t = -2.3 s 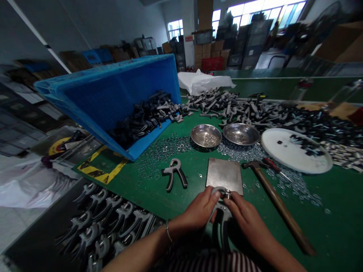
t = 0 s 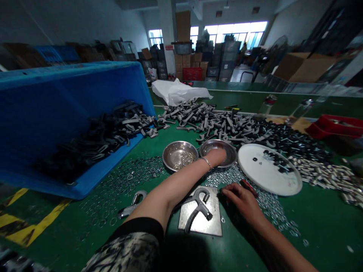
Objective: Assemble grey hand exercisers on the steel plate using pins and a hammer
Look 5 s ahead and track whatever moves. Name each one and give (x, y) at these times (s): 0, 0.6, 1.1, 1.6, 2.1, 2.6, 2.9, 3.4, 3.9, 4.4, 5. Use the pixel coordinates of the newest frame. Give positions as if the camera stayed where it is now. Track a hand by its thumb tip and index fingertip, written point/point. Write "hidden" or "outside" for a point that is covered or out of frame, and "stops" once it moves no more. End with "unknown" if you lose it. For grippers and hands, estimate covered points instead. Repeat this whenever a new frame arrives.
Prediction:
grey hand exerciser: (200, 206) (200, 206) (200, 207) (202, 207) (199, 210) (202, 208) (203, 208) (200, 203) (197, 211) (196, 215) (197, 217)
wooden-handled hammer: (230, 195) (230, 195) (230, 195) (245, 219) (234, 226) (238, 240) (241, 242) (245, 241) (253, 251) stops
red-handled screwdriver: (248, 187) (248, 187) (248, 187) (248, 187) (248, 187) (248, 187) (248, 187) (248, 187) (253, 184) (213, 193) (198, 185)
right hand: (224, 190)/(224, 194) (210, 191)/(211, 196) (210, 192)/(210, 196) (246, 215)/(252, 217) (230, 212)/(227, 213) (232, 218)/(230, 224) (234, 223)/(229, 220) (239, 219)/(237, 231) (253, 193)/(257, 193) (202, 196)/(206, 197) (197, 186)/(197, 192)

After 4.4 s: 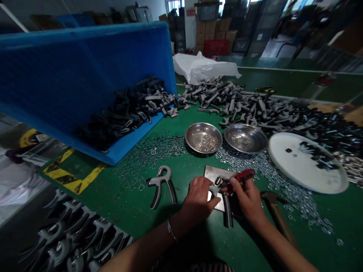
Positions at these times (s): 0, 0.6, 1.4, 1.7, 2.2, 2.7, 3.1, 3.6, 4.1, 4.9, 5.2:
wooden-handled hammer: (282, 224) (282, 224) (282, 224) (282, 224) (282, 224) (282, 224) (282, 224) (282, 224) (282, 224) (271, 223) (256, 218)
red-handled screwdriver: (242, 178) (227, 168) hidden hidden (264, 182) stops
right hand: (231, 179)/(233, 180) (226, 169)/(224, 174) (209, 145)/(210, 146) (209, 141)/(209, 141) (241, 182)/(239, 186) (224, 193)/(221, 192) (233, 205)/(220, 194) (233, 204)/(220, 192) (233, 203)/(218, 192) (271, 238)/(263, 227) (253, 221)/(250, 222)

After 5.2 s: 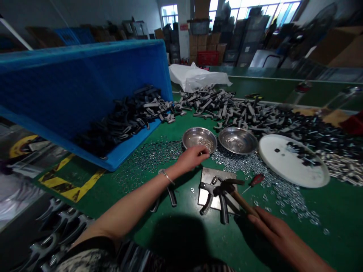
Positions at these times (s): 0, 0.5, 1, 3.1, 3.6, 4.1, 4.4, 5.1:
grey hand exerciser: (215, 193) (215, 193) (218, 192) (164, 181) stops
wooden-handled hammer: (251, 212) (262, 215) (263, 217) (261, 228) stops
grey and black T-shaped handle: hidden hidden hidden hidden (139, 129) (191, 165) (189, 161) (214, 217)
steel coil spring: hidden hidden hidden hidden hidden hidden (304, 186) (235, 205)
left hand: (209, 155)/(209, 156) (216, 174)/(215, 175) (221, 178)/(217, 177) (154, 125)/(151, 122) (143, 134)/(146, 130) (207, 166)/(206, 166) (205, 161)/(204, 162) (230, 206)/(227, 202)
right hand: (247, 215)/(246, 217) (258, 216)/(252, 219) (260, 216)/(253, 217) (327, 206)/(322, 208) unknown

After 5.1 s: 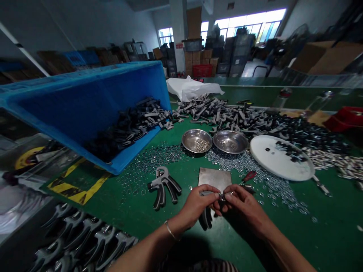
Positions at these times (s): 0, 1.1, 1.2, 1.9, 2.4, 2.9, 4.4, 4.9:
grey and black T-shaped handle: (209, 206) (202, 210) (202, 209) (200, 208) (184, 206) (201, 209) (207, 184) (218, 183)
steel coil spring: (226, 195) (222, 202) (222, 204) (208, 195) (187, 197) (200, 196) (201, 172) (212, 173)
left hand: (221, 195)/(220, 193) (207, 197)/(210, 193) (207, 197)/(211, 193) (207, 212)/(204, 201) (193, 198)/(195, 203) (206, 195)/(209, 202) (210, 173)/(211, 181) (219, 173)/(219, 183)
right hand: (227, 195)/(225, 195) (219, 205)/(220, 201) (218, 206)/(218, 202) (205, 200)/(203, 199) (190, 161)/(188, 163) (195, 165)/(194, 167) (258, 157)/(254, 154) (269, 138)/(272, 136)

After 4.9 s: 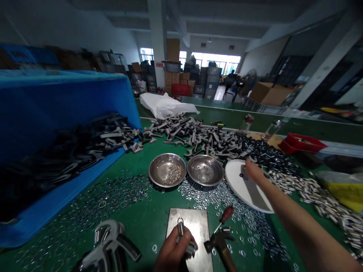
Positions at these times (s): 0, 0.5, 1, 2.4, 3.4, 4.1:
grey and black T-shaped handle: (189, 246) (184, 256) outside outside outside outside
steel coil spring: (181, 227) (169, 245) (159, 268) outside (175, 260) (181, 256)
black adjustment screw: (246, 165) (199, 246) outside outside outside outside
left hand: (190, 229)/(191, 242) (182, 251)/(189, 241) outside outside outside outside
right hand: (241, 164)/(244, 161) outside/(199, 254) outside outside outside outside

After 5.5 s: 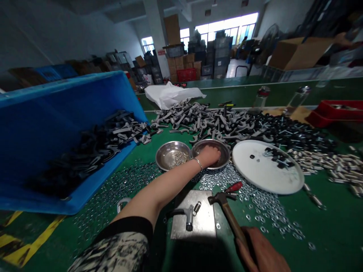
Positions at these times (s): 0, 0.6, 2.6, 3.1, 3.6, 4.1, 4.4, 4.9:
wooden-handled hammer: (236, 230) (249, 257) hidden (244, 228) stops
grey and black T-shaped handle: (187, 215) (189, 213) (204, 200) (193, 261) outside outside (192, 223) (192, 218)
grey and black hooked handle: hidden hidden (179, 131) (169, 237) (181, 250) (198, 262) (196, 198) (187, 202)
steel coil spring: (197, 208) (197, 208) (216, 192) (198, 224) (194, 240) (200, 214) (202, 204) (201, 205)
left hand: (217, 155)/(217, 156) (189, 206)/(189, 207) (175, 133)/(174, 129) (161, 248)/(167, 240) outside/(176, 266) outside/(186, 271) (195, 223)/(187, 207) (209, 157)/(208, 156)
right hand: (240, 241)/(241, 235) (233, 229)/(233, 238) (210, 188)/(210, 187) (183, 249)/(186, 254) outside outside (214, 184)/(213, 183) (210, 156)/(212, 151)

